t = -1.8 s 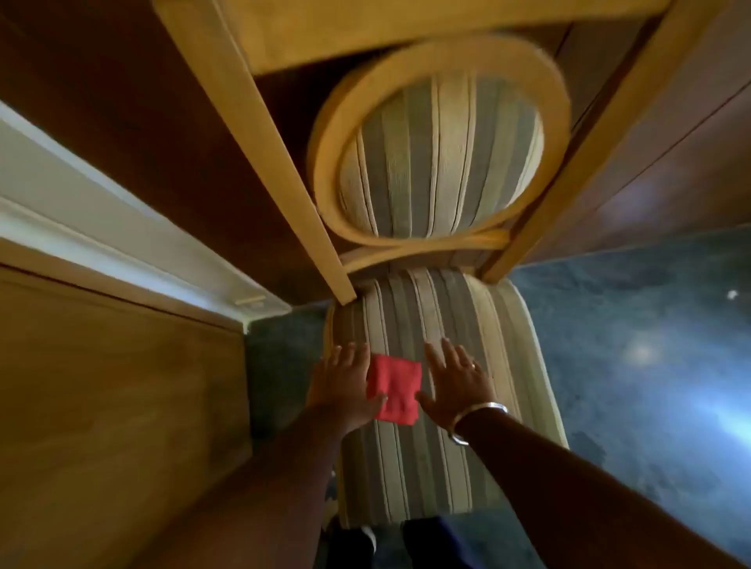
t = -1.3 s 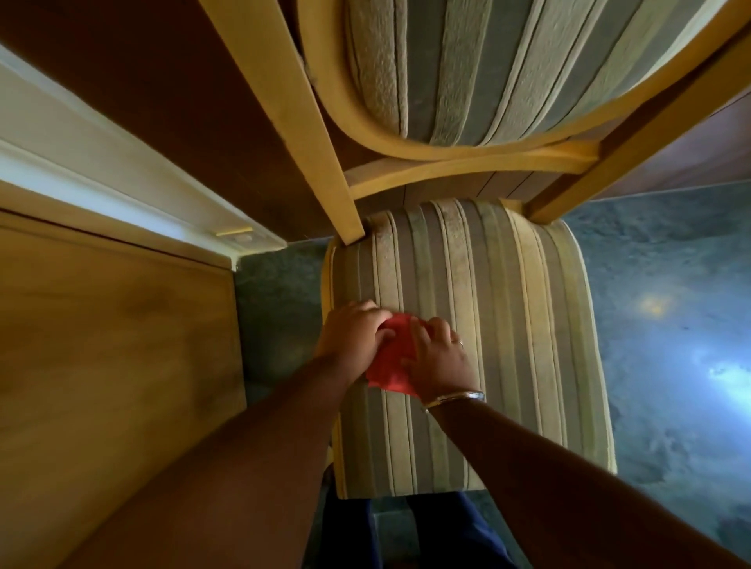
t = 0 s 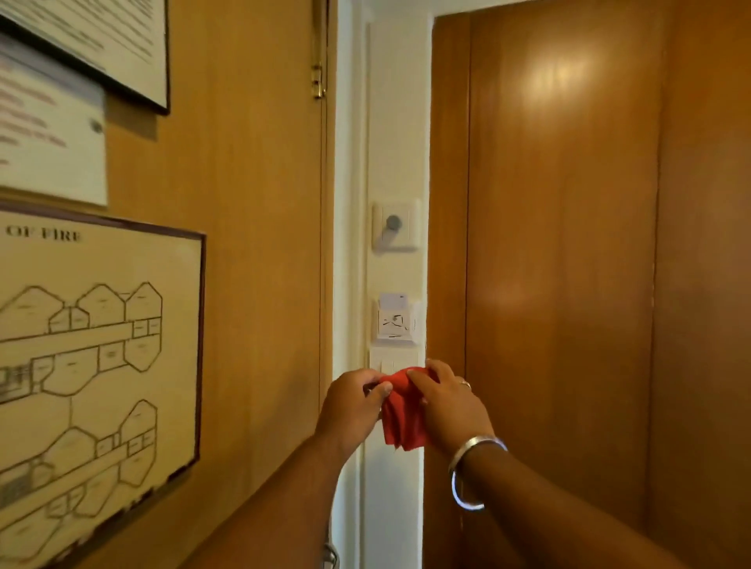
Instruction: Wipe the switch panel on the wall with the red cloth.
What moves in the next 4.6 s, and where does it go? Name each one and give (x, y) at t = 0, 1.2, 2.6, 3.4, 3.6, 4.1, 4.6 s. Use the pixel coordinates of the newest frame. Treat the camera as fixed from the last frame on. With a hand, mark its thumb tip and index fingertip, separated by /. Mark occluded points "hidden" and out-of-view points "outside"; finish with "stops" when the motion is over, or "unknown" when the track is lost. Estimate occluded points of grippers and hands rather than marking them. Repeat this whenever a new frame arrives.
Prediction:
red cloth: (405, 407) (401, 323) (392, 325) (400, 321) (407, 338) (408, 323) (407, 324)
left hand: (391, 379)/(392, 376) (385, 338)/(368, 306) stops
right hand: (408, 410)/(406, 371) (395, 350)/(392, 323) (401, 347)/(394, 329) (409, 346)/(398, 317) (419, 367)/(400, 335) (424, 346)/(402, 321) (411, 352)/(395, 325)

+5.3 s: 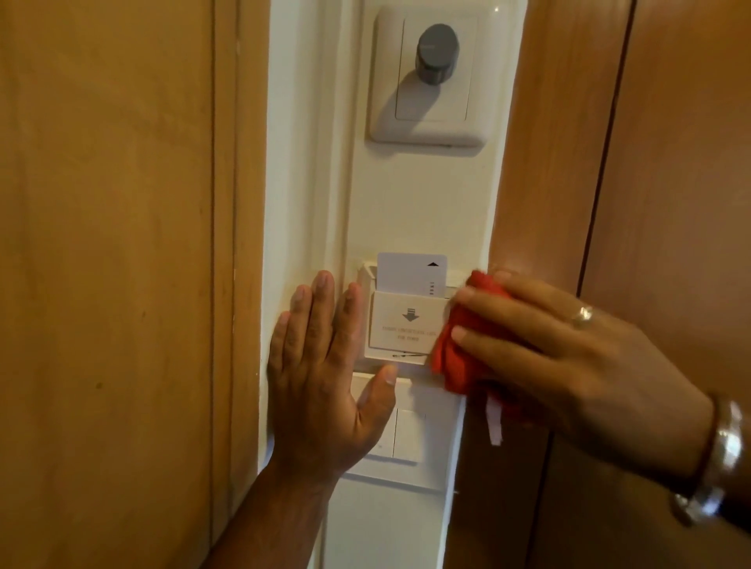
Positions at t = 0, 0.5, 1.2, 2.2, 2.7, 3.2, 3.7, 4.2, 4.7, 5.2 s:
red cloth: (479, 338) (468, 374) (428, 354) (409, 346) (425, 351) (449, 351) (406, 335) (424, 346) (430, 322) (466, 390)
right hand: (498, 395)/(460, 325) (489, 428)/(448, 366) (438, 391)/(415, 348) (406, 375)/(394, 365) (433, 378)/(419, 363) (473, 392)/(433, 353) (412, 378)/(392, 353) (442, 410)/(409, 370) (439, 374)/(412, 325) (490, 445)/(450, 387)

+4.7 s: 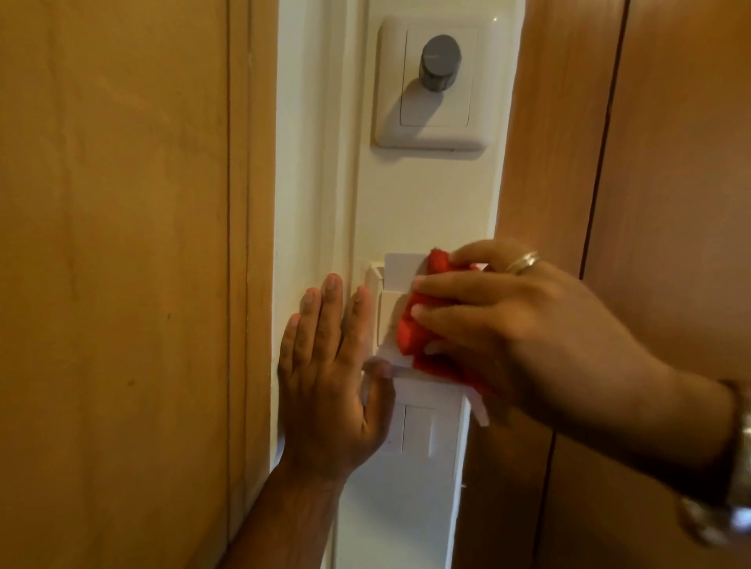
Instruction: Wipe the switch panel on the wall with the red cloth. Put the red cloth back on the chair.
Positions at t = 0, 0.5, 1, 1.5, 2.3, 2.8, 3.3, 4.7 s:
red cloth: (437, 320) (472, 385) (427, 331) (445, 317) (416, 339) (472, 346) (658, 515) hidden
left hand: (391, 351)/(362, 285) (386, 350)/(360, 283) (393, 351)/(361, 284) (390, 351)/(361, 284) (393, 349)/(362, 284) (384, 353)/(357, 282) (604, 367)/(588, 361) unknown
right hand: (447, 370)/(419, 324) (496, 438)/(457, 383) (434, 365)/(420, 335) (451, 366)/(436, 309) (416, 381)/(401, 346) (474, 385)/(459, 334) (621, 417)/(586, 380) unknown

